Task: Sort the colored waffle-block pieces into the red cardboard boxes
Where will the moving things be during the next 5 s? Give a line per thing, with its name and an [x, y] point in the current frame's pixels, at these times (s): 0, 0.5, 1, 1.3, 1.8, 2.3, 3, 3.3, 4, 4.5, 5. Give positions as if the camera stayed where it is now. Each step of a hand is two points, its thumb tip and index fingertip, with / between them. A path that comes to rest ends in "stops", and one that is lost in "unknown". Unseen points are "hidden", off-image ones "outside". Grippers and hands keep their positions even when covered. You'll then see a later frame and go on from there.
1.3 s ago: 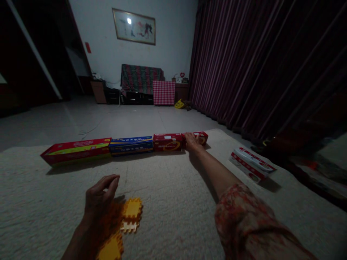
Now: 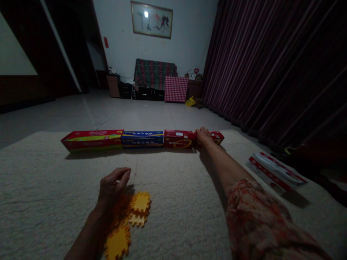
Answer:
red cardboard box with white interior: [210, 138] [211, 154] [158, 169] [148, 173] [148, 173] [146, 172] [146, 172] [146, 174] [147, 174] [146, 174] [148, 171]
left hand: [129, 172]/[131, 172] [132, 172]/[135, 171] [123, 170]/[126, 169] [118, 172]/[121, 169] [129, 171]/[131, 170] [136, 171]/[137, 169] [133, 171]/[139, 165] [133, 168]/[139, 163] [134, 170]/[137, 167] [134, 175]/[138, 161] [133, 165]/[131, 148]
right hand: [197, 139]/[197, 133] [195, 156]/[195, 145] [140, 174]/[138, 162] [135, 175]/[134, 164] [160, 173]/[156, 170] [159, 172]/[154, 172] [156, 169]/[153, 169] [157, 165]/[152, 165] [156, 164]/[150, 164] [148, 170]/[143, 169] [158, 155]/[153, 154]

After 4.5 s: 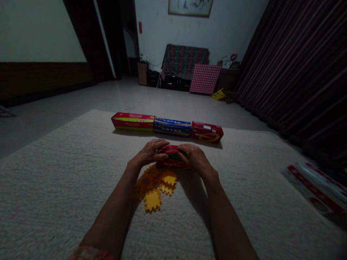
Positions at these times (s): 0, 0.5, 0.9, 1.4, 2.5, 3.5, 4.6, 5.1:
red cardboard box with white interior: [175, 157] [176, 155] [177, 155] [178, 155] [179, 155] [174, 144] [165, 151] [164, 152]
bunch of green waffle-block pieces: hidden [179, 154] [179, 154] [179, 154] [179, 154] [174, 150] [156, 162] [155, 165]
left hand: [166, 155]/[170, 144] [166, 147]/[166, 132] [167, 143]/[166, 136] [166, 147]/[171, 143] [157, 146]/[163, 144] [152, 143]/[157, 136] [143, 153]/[147, 143] [144, 147]/[144, 148]
right hand: [179, 153]/[174, 152] [190, 143]/[186, 141] [193, 144]/[188, 136] [198, 147]/[195, 140] [202, 151]/[197, 151] [195, 148]/[190, 138] [182, 153]/[182, 150] [181, 151]/[184, 153]

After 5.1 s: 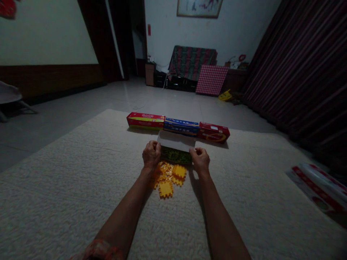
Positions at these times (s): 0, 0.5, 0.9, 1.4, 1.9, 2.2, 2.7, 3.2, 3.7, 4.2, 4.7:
red cardboard box with white interior: [176, 149] [174, 148] [172, 145] [170, 142] [173, 141] [192, 145] [220, 172] [207, 169] [209, 170] [190, 161] [194, 157]
bunch of green waffle-block pieces: [175, 156] [174, 157] [172, 159] [148, 155] stops
left hand: [158, 144]/[158, 145] [157, 143]/[155, 146] [154, 142]/[152, 145] [151, 139]/[149, 142] [153, 136]/[152, 139] [173, 139]/[172, 143] [196, 161]/[200, 164] [185, 161]/[189, 162] [185, 162]/[190, 164] [170, 154]/[174, 154] [174, 152]/[176, 154]
right hand: [191, 148]/[193, 150] [189, 148]/[190, 151] [188, 148]/[189, 151] [187, 146]/[188, 150] [191, 143]/[192, 147] [212, 143]/[212, 145] [244, 167]/[243, 166] [231, 166]/[230, 166] [230, 165]/[230, 164] [210, 158]/[209, 159] [214, 152]/[214, 155]

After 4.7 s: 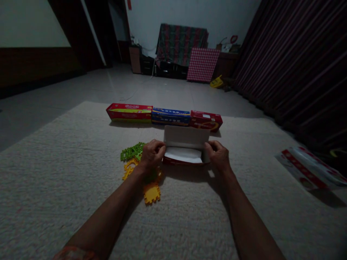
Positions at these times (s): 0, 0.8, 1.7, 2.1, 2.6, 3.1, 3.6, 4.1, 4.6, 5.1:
left hand: [163, 147]/[165, 148] [162, 140]/[163, 137] [167, 144]/[165, 135] [168, 146]/[165, 131] [166, 146]/[167, 133] [165, 147]/[170, 139] [168, 147]/[171, 144] [168, 151]/[171, 151] [167, 153]/[171, 154] [169, 153]/[171, 156]
right hand: [206, 143]/[206, 146] [211, 140]/[208, 144] [207, 148]/[208, 144] [206, 149]/[210, 135] [205, 151]/[206, 138] [205, 151]/[206, 148] [204, 152]/[205, 149] [203, 155]/[204, 155] [202, 158]/[198, 157] [199, 162]/[197, 160]

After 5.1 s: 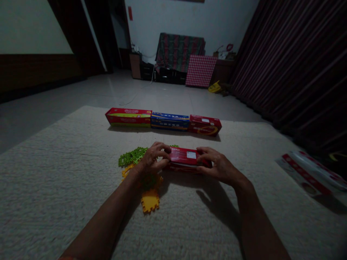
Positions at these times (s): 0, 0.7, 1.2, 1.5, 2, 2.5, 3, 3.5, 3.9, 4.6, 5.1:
red cardboard box with white interior: [185, 160] [189, 157] [243, 152] [206, 156] [237, 150] [238, 153] [229, 152] [223, 145] [225, 147] [243, 140] [244, 136]
left hand: [168, 159]/[171, 161] [164, 151]/[165, 150] [165, 152]/[166, 151] [167, 151]/[168, 151] [164, 148]/[166, 149] [131, 134]/[132, 134] [137, 137]/[137, 135] [141, 138]/[141, 137] [142, 139]/[141, 137] [144, 140]/[144, 139] [147, 142]/[146, 141]
right hand: [199, 167]/[197, 165] [208, 165]/[208, 161] [253, 160]/[256, 157] [226, 166]/[224, 159] [250, 156]/[249, 151] [247, 159]/[246, 152] [244, 160]/[241, 152] [238, 158]/[234, 151] [239, 156]/[237, 148] [242, 146]/[240, 132] [247, 141]/[244, 129]

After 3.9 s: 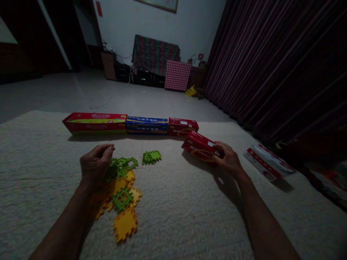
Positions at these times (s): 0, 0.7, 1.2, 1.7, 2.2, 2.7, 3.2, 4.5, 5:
red cardboard box with white interior: [202, 148] [217, 139] [218, 135] stops
red cardboard box with yellow swirl: [183, 126] [183, 126] [183, 126] [183, 126] [185, 127] [168, 174] [162, 193] [165, 198] [165, 200]
left hand: [112, 148]/[113, 146] [116, 150]/[115, 148] [119, 152]/[119, 151] [122, 153]/[121, 151] [123, 151]/[124, 151] [143, 169]/[147, 166] [146, 188]/[149, 185] [143, 192]/[151, 185] [142, 192]/[154, 172]
right hand: [215, 155]/[213, 147] [216, 144]/[214, 132] [220, 140]/[216, 129] [190, 135]/[188, 120] [184, 132]/[185, 121] [171, 185]/[170, 159] [176, 189]/[169, 178] [181, 190]/[171, 181] [186, 183]/[177, 177]

